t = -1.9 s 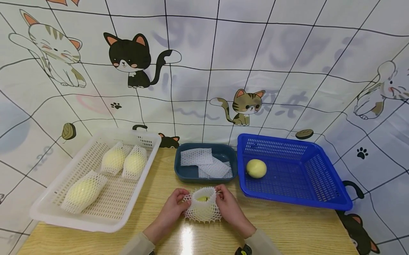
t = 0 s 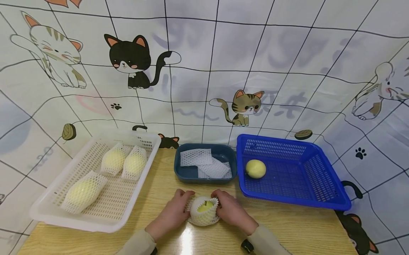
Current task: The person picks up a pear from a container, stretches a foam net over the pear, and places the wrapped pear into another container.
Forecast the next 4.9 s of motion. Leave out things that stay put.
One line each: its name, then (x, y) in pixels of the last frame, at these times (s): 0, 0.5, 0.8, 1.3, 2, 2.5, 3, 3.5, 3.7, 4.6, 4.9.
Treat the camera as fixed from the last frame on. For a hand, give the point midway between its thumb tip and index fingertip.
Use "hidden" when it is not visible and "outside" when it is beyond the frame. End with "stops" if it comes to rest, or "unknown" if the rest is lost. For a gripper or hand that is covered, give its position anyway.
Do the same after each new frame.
yellow pear: (204, 211) (204, 211) (204, 211) (204, 210) (202, 198) (203, 197) (197, 194) (181, 184) (175, 181) (117, 174) (112, 179)
white foam net: (204, 211) (203, 212) (203, 210) (204, 209) (202, 198) (203, 197) (198, 193) (182, 184) (175, 181) (118, 172) (114, 175)
left hand: (194, 203) (192, 205) (198, 204) (206, 209) (203, 193) (204, 191) (200, 188) (184, 181) (178, 179) (119, 174) (112, 180)
right hand: (218, 204) (219, 202) (216, 203) (208, 212) (211, 196) (210, 196) (214, 193) (207, 189) (201, 190) (154, 208) (143, 209)

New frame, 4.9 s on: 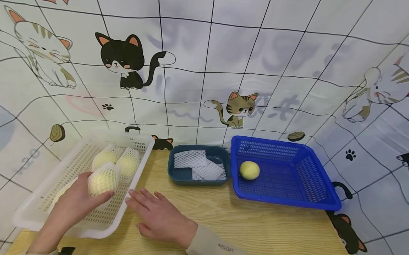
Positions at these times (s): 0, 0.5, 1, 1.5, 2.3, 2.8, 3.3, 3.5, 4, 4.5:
yellow pear: (103, 182) (102, 191) (107, 192) (102, 198) stops
white foam net: (104, 181) (103, 189) (110, 190) (104, 200) stops
left hand: (103, 183) (100, 196) (106, 199) (103, 190) (143, 180) (200, 192) (237, 206) (242, 207) unknown
right hand: (135, 213) (130, 218) (130, 220) (130, 219) (218, 195) (255, 197) (256, 197) (256, 197) (257, 189) (260, 163)

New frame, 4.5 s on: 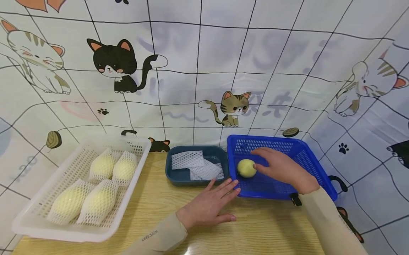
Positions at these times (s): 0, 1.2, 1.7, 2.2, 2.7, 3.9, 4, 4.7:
yellow pear: (247, 168) (244, 167) (249, 161) (246, 157) (242, 165) (197, 211) (197, 212) (194, 214)
right hand: (255, 160) (246, 170) (247, 163) (244, 156) (239, 162) (195, 210) stops

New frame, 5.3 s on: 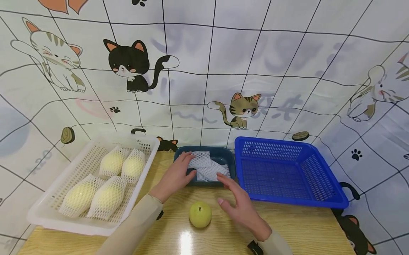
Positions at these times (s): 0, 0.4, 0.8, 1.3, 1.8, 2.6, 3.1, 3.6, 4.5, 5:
white foam net: (197, 159) (197, 159) (199, 159) (198, 158) (193, 154) (201, 160) (207, 168) (207, 189) (207, 202) (203, 204)
left hand: (197, 164) (200, 163) (196, 163) (192, 162) (191, 160) (197, 170) (202, 184) (202, 187) (206, 181) (201, 186)
right hand: (220, 189) (220, 186) (219, 185) (218, 186) (218, 184) (214, 179) (218, 173) (224, 175) (210, 186) (212, 186)

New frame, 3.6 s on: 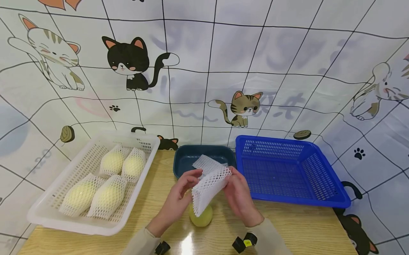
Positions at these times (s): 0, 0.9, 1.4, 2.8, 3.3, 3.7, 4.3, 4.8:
white foam net: (208, 190) (209, 203) (205, 205) (203, 205) (202, 210) stops
left hand: (203, 187) (206, 181) (202, 186) (196, 195) (196, 198) (193, 199) (192, 200) (192, 203)
right hand: (225, 175) (211, 186) (213, 185) (213, 194) (212, 199) stops

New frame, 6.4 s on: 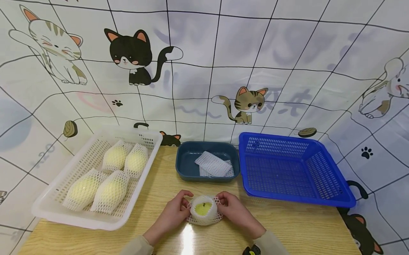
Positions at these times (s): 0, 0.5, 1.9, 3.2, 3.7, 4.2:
yellow pear: (204, 210) (204, 210) (204, 210) (203, 199) (201, 193) (202, 192)
white foam net: (204, 211) (204, 211) (204, 210) (203, 198) (201, 193) (202, 192)
left hand: (195, 204) (194, 205) (200, 207) (200, 192) (198, 188) (198, 186)

